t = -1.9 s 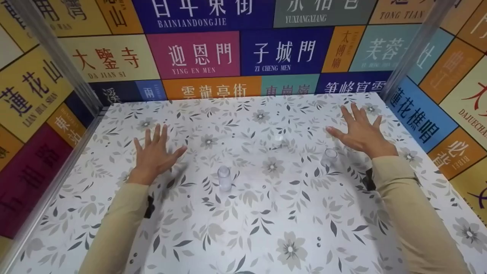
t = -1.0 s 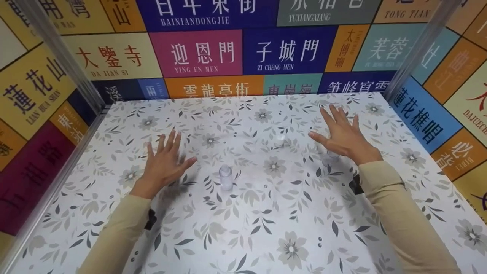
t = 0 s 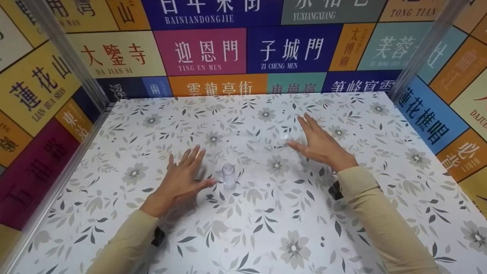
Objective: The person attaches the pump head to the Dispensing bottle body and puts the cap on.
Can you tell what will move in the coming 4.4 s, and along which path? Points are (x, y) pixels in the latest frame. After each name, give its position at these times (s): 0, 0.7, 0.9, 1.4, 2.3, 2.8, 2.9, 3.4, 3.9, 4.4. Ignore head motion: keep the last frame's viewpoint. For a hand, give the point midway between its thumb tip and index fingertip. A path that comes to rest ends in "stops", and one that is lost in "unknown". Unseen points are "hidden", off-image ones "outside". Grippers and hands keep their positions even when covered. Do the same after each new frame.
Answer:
white pump head: (285, 140) (285, 140) (285, 140) (285, 140) (284, 137) (284, 137) (283, 137) (282, 137) (281, 133) (276, 132)
left hand: (215, 161) (230, 168) (232, 167) (236, 168) stops
right hand: (298, 125) (289, 129) (289, 131) (286, 131) (284, 134) (285, 136) (285, 136) (284, 135) (284, 130) (279, 130)

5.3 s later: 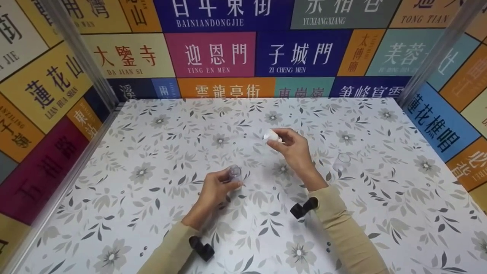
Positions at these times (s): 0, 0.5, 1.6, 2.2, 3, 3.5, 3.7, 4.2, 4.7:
white pump head: (272, 137) (262, 143) (240, 152) (235, 159) (234, 164) stops
right hand: (274, 133) (264, 139) (244, 148) (237, 156) stops

